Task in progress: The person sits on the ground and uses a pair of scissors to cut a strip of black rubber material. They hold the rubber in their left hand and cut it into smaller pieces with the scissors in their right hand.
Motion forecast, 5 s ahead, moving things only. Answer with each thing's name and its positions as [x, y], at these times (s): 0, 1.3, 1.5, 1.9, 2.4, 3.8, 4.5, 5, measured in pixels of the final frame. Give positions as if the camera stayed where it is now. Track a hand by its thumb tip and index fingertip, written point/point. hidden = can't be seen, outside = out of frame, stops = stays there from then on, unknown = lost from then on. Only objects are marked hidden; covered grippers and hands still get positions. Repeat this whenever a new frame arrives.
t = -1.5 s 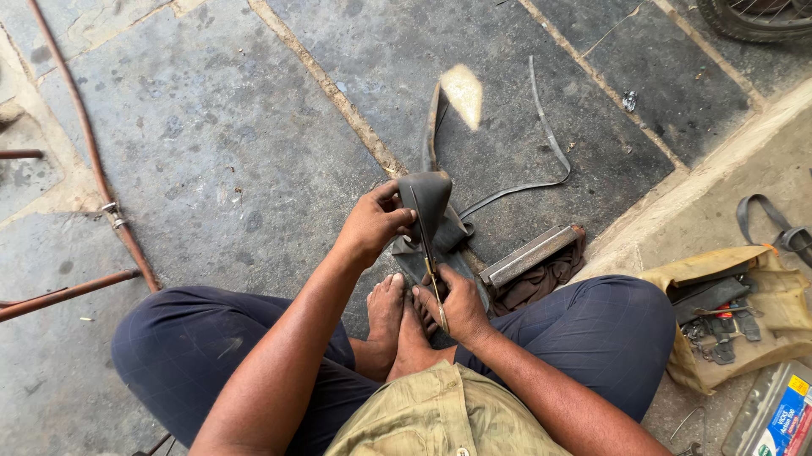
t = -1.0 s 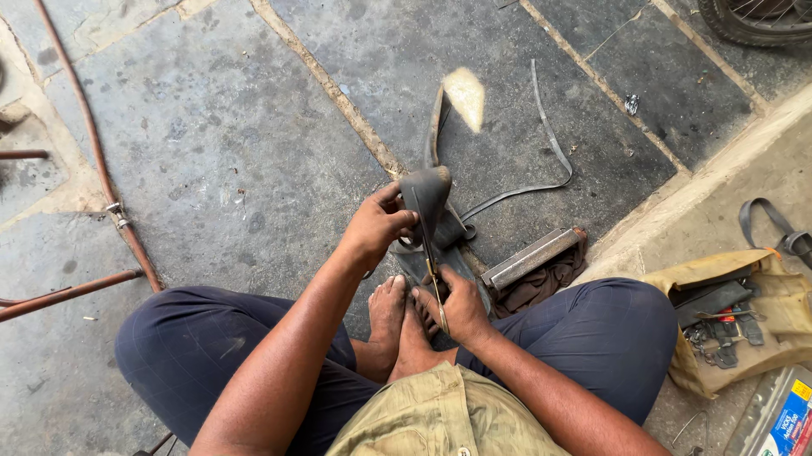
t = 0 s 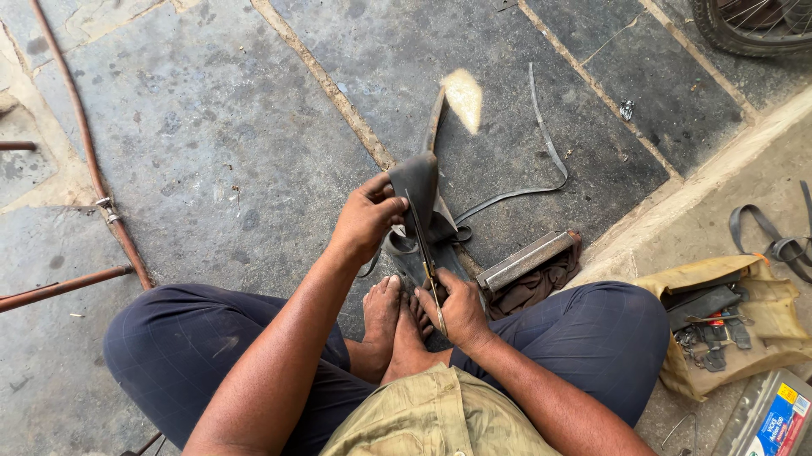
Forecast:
wide black rubber strip: [417, 186] [418, 190] [427, 198] [417, 189] [416, 191] [430, 204] stops
left hand: [405, 202]/[407, 173] [404, 206]/[410, 182] [412, 218]/[416, 185] [404, 206]/[411, 182] [402, 201]/[408, 180] [413, 216]/[418, 191] [410, 214]/[417, 187] [413, 215]/[420, 195]

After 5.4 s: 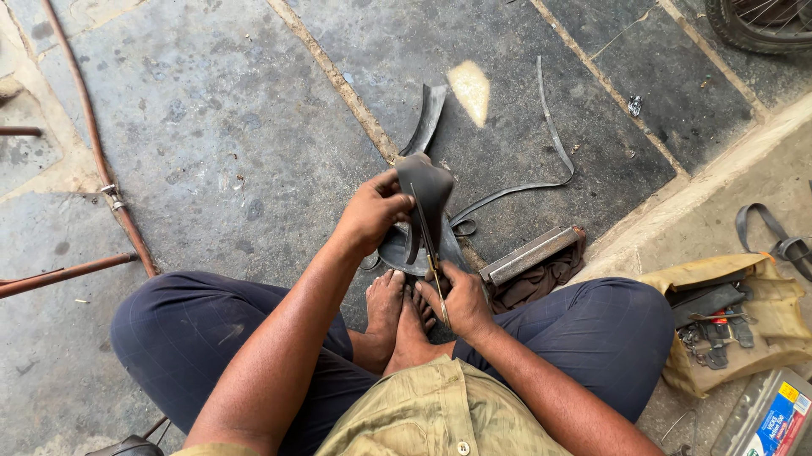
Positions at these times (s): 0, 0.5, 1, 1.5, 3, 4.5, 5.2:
scissors with brass handles: [430, 257] [430, 257] [431, 256] [432, 256] [432, 255] [430, 257] [448, 235]
wide black rubber strip: [429, 190] [425, 188] [430, 190] [433, 194] [434, 199] [433, 197] [450, 202]
left hand: [414, 201]/[421, 175] [410, 195]/[419, 172] [411, 202]/[420, 177] [415, 208]/[422, 178] [414, 207]/[420, 182] [413, 204]/[418, 178] [394, 239]/[398, 227]
right hand: [419, 284]/[430, 276] [419, 283]/[430, 278] [422, 283]/[431, 279] [422, 282]/[432, 279] [417, 285]/[428, 276] [421, 282]/[433, 281] [431, 260]/[438, 266]

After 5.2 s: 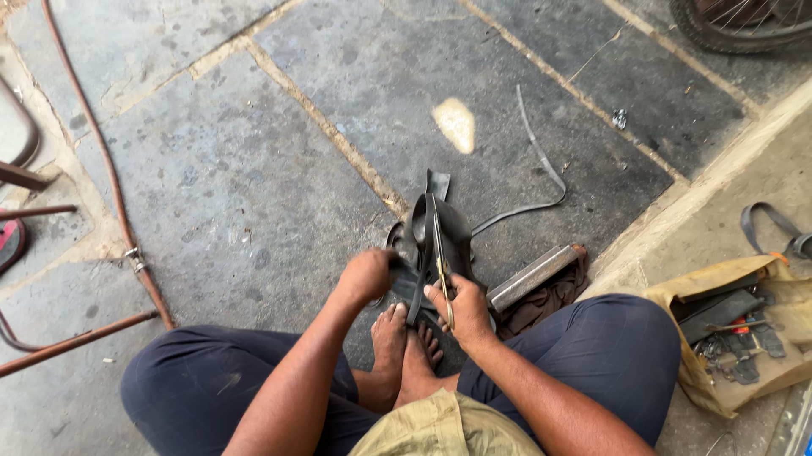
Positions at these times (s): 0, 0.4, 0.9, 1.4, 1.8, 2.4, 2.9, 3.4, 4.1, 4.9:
scissors with brass handles: [440, 263] [437, 267] [431, 270] [421, 287] [426, 281] stops
wide black rubber strip: [443, 232] [447, 227] [435, 230] [418, 232] [421, 226] [421, 229] [421, 230] [424, 230] [425, 227] [417, 223]
left hand: [393, 272]/[396, 260] [397, 285]/[397, 268] [396, 236]/[402, 235] [386, 221]/[388, 211] [404, 236]/[403, 203] [399, 228]/[402, 208] [399, 229]/[403, 212] [409, 239]/[409, 211] [412, 242]/[411, 212] [408, 237]/[404, 202]
right hand: [426, 289]/[434, 294] [424, 290]/[432, 297] [420, 295]/[431, 302] [413, 312]/[426, 310] [414, 308]/[421, 306] [412, 311]/[420, 300] [416, 312]/[425, 306] [415, 312]/[426, 304] [416, 311]/[427, 304] [420, 313]/[429, 310]

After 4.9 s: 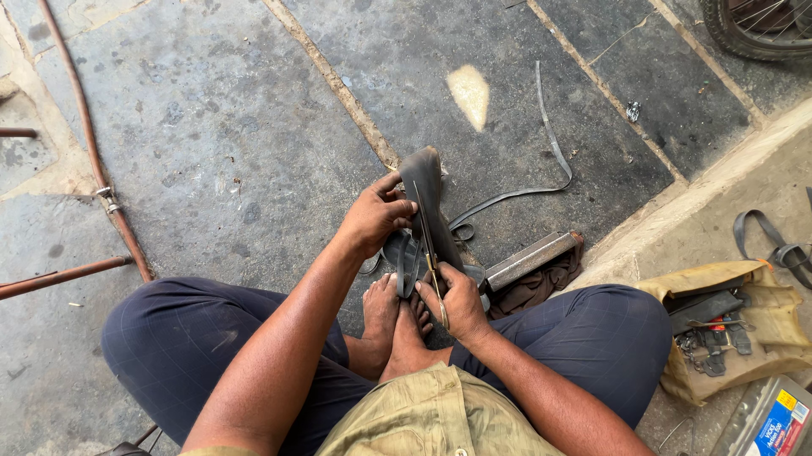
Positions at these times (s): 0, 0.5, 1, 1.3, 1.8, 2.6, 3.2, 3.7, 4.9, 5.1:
wide black rubber strip: [425, 193] [432, 194] [437, 201] [429, 193] [432, 195] [428, 195] [432, 199] [434, 198] [437, 206] [433, 205]
left hand: [415, 207]/[414, 169] [421, 209]/[423, 174] [419, 209]/[423, 180] [415, 204]/[420, 177] [417, 207]/[421, 176] [413, 196]/[418, 179] [413, 196]/[419, 183] stops

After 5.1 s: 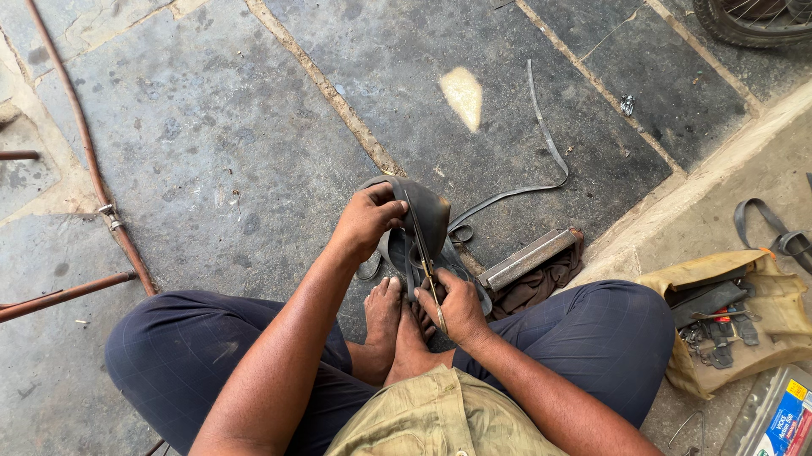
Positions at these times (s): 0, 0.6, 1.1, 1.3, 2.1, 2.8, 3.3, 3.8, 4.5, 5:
wide black rubber strip: [425, 210] [419, 206] [422, 210] [423, 211] [420, 209] [411, 209] [418, 217] [412, 212] [411, 198] [419, 192]
left hand: [406, 205]/[412, 194] [404, 201]/[410, 194] [405, 201]/[410, 199] [404, 200]/[401, 194] [411, 213]/[416, 214] [398, 194]/[401, 199] [402, 199]/[411, 205] [396, 195]/[404, 201] [399, 195]/[404, 201] [408, 202]/[414, 208]

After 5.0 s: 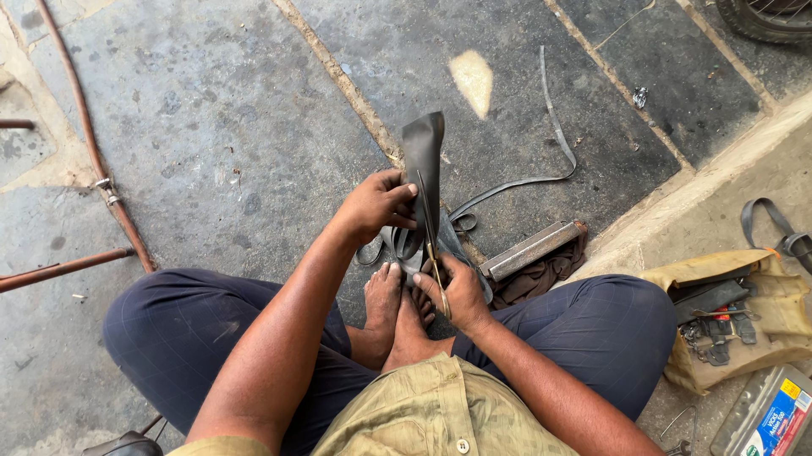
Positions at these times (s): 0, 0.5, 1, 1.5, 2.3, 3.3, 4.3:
wide black rubber strip: [425, 175] [411, 173] [419, 176] [428, 184] [426, 190] [424, 200] [429, 209]
left hand: [413, 185]/[419, 192] [401, 174]/[406, 179] [407, 182]/[415, 183] [412, 185]/[419, 187] [409, 182]/[419, 181] [403, 176]/[410, 183] [413, 186]/[412, 194]

